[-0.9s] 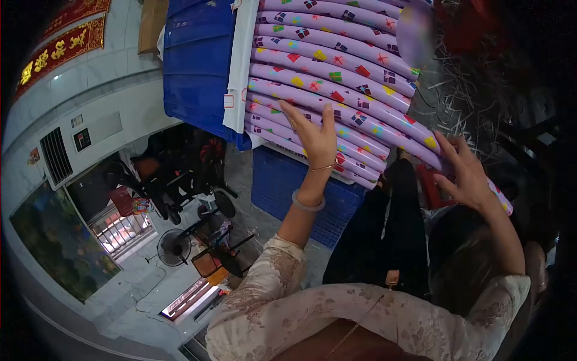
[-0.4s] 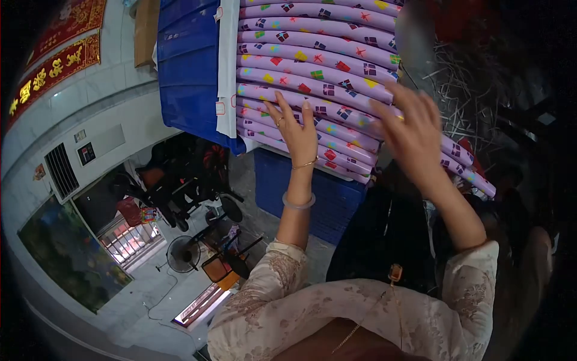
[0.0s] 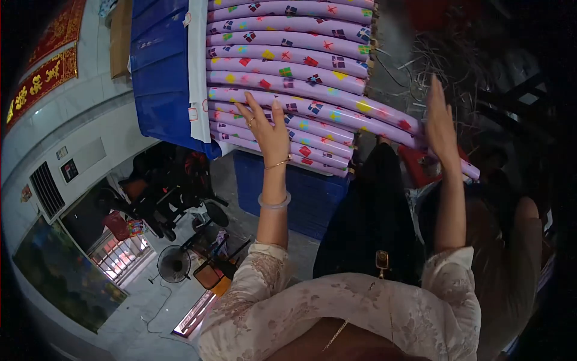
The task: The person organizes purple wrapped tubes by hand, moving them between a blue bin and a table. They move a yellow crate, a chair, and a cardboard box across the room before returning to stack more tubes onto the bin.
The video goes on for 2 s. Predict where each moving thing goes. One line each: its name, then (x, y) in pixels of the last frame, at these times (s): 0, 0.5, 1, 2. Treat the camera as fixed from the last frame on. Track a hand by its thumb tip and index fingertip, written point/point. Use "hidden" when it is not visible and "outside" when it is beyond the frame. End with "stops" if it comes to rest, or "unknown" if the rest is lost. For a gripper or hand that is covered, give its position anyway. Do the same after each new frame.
purple gift-print wrapped tube: (319, 93) (318, 92) (293, 86) (295, 86)
right hand: (426, 99)/(431, 80) (422, 114)/(421, 98) (376, 113)/(382, 118) (437, 169)/(439, 148)

